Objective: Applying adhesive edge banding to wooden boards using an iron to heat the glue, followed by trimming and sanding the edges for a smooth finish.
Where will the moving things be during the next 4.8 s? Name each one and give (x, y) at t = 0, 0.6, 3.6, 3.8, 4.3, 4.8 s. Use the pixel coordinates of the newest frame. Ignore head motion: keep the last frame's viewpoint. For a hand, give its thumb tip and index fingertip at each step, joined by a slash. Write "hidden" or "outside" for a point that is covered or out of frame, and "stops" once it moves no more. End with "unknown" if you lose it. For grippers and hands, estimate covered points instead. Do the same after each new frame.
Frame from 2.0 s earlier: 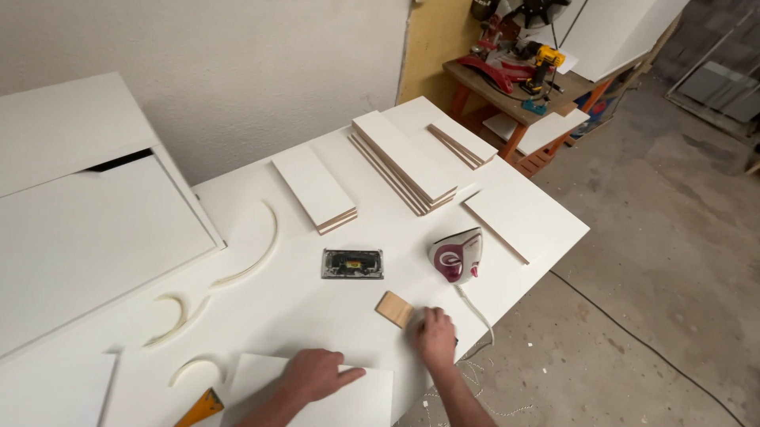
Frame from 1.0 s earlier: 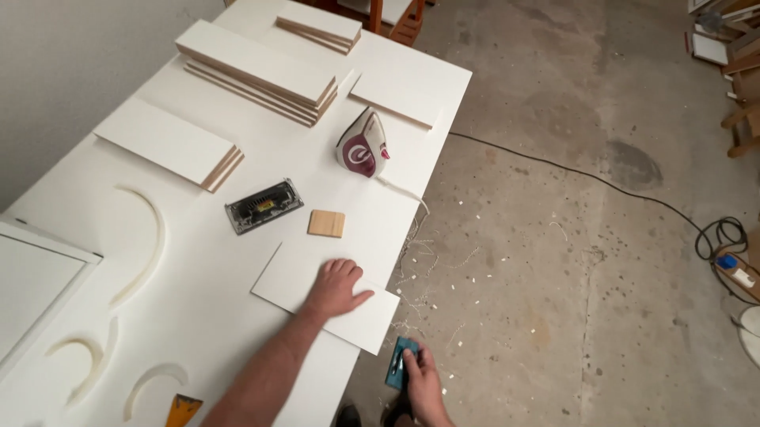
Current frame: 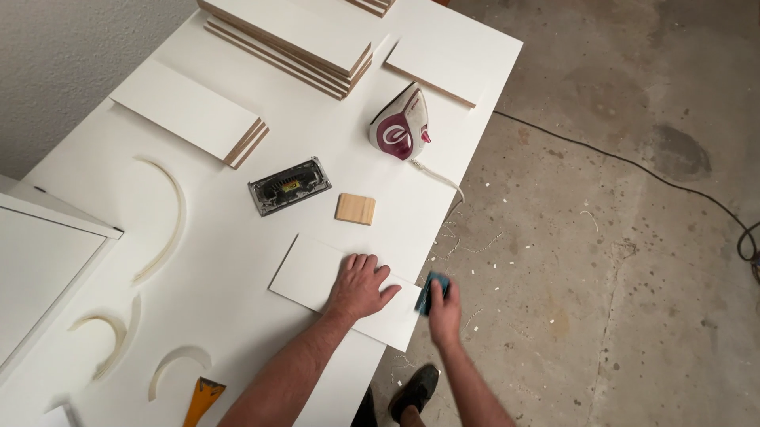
teal edge banding trimmer: (432, 293) (448, 341) (402, 210) stops
black hand sander: (290, 186) (290, 186) (287, 172) (361, 263) (424, 363) (415, 335)
left hand: (398, 287)/(380, 278) (398, 286)/(379, 277) (290, 173)/(285, 161) (362, 264)/(368, 260) (399, 284)/(389, 262) (389, 281)/(387, 266)
right hand: (437, 282)/(441, 277) (440, 334)/(456, 322) (376, 377)/(396, 329) (388, 382)/(414, 338) (437, 349)/(434, 347) (428, 322)/(428, 317)

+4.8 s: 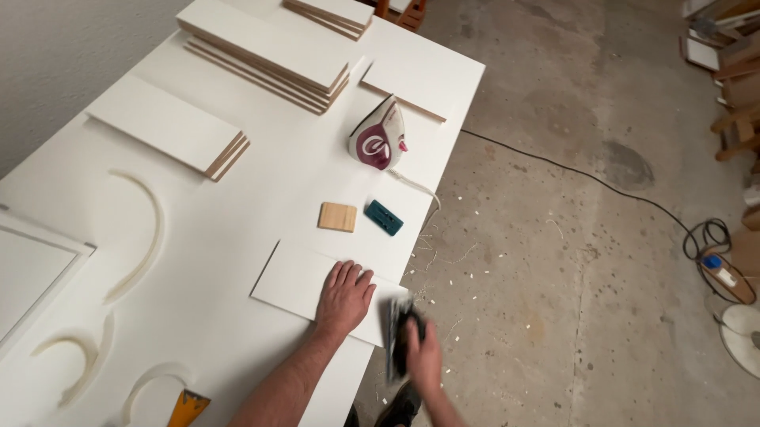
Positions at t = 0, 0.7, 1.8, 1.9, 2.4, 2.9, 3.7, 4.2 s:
white laminated board: (329, 294) (328, 294) (330, 294) (331, 296) (330, 295) (330, 291) (330, 295) (345, 293)
black hand sander: (400, 338) (408, 302) (398, 368) (401, 353) (407, 329) (396, 359) (331, 393) (320, 388)
orange scraper: (184, 414) (184, 414) (184, 414) (184, 414) (184, 414) (184, 414) (184, 414) outside
left hand: (373, 285)/(370, 271) (374, 285)/(371, 273) (370, 283)/(371, 271) (371, 285)/(371, 273) (370, 282)/(371, 271) (369, 281)/(370, 269) (363, 284)/(365, 268) outside
right hand: (413, 324)/(412, 319) (412, 287)/(417, 293) (410, 346)/(408, 348) (414, 335)/(411, 344) (413, 311)/(415, 316) (399, 340)/(407, 350) (293, 415)/(284, 405) (333, 403)/(332, 380)

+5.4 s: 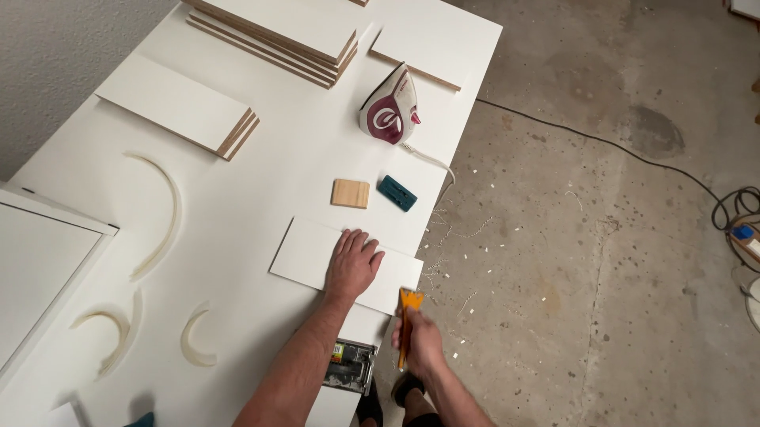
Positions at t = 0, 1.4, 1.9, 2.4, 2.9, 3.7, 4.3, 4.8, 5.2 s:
black hand sander: (340, 363) (340, 363) (340, 363) (340, 363) (340, 363) (409, 358) (413, 330) (421, 282) (465, 382)
orange scraper: (407, 319) (426, 342) (432, 264) (429, 314) (413, 227) (395, 211) stops
left hand: (381, 253)/(375, 242) (386, 251)/(378, 241) (386, 251)/(378, 240) (384, 251)/(378, 239) (385, 252)/(376, 242) (382, 251)/(376, 242) (381, 249)/(375, 240) (382, 252)/(375, 242) (417, 280)/(407, 242)
right hand: (409, 309)/(399, 313) (402, 346)/(415, 346) (424, 265)/(445, 264) (409, 313)/(417, 318) (408, 238)/(416, 227) (419, 353)/(422, 343) (422, 317)/(425, 316) (424, 267)/(431, 275) (471, 370)/(475, 369)

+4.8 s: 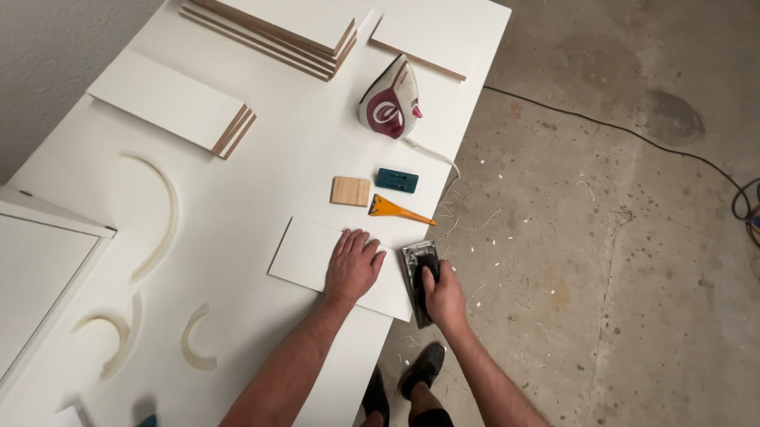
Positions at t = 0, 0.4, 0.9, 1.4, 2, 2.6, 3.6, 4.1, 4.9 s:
black hand sander: (424, 282) (469, 384) (491, 387) (487, 384) (415, 356) (423, 303) (415, 361) (422, 304) (412, 338)
left hand: (383, 252)/(377, 242) (419, 282)/(409, 241) (393, 308)/(418, 281) (427, 275)/(428, 257) (392, 263)/(384, 257) (391, 260)/(383, 260) (384, 254)/(382, 259) stops
right hand: (427, 268)/(434, 275) (475, 372)/(480, 370) (500, 372)/(501, 378) (493, 372)/(492, 377) (424, 339)/(422, 347) (432, 287)/(428, 295) (418, 352)/(424, 355) (431, 287)/(428, 291) (412, 325)/(421, 330)

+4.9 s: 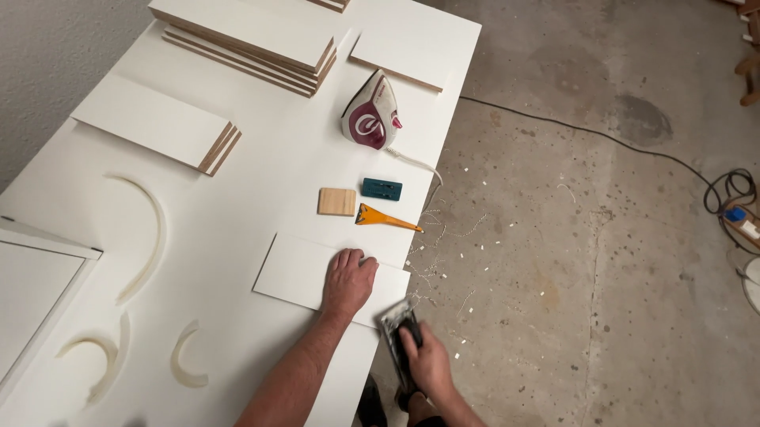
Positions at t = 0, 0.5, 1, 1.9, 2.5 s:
white laminated board: (331, 282) (333, 283) (335, 264) stops
black hand sander: (404, 345) (406, 306) (347, 372) (311, 365) (311, 365)
left hand: (372, 263)/(370, 267) (375, 268)/(372, 268) (359, 247)/(355, 231) (340, 264)/(331, 236) (339, 263)/(331, 232)
right hand: (403, 332)/(413, 337) (402, 291)/(411, 292) (333, 384)/(335, 371) (414, 253)/(416, 258) (418, 323)/(413, 321)

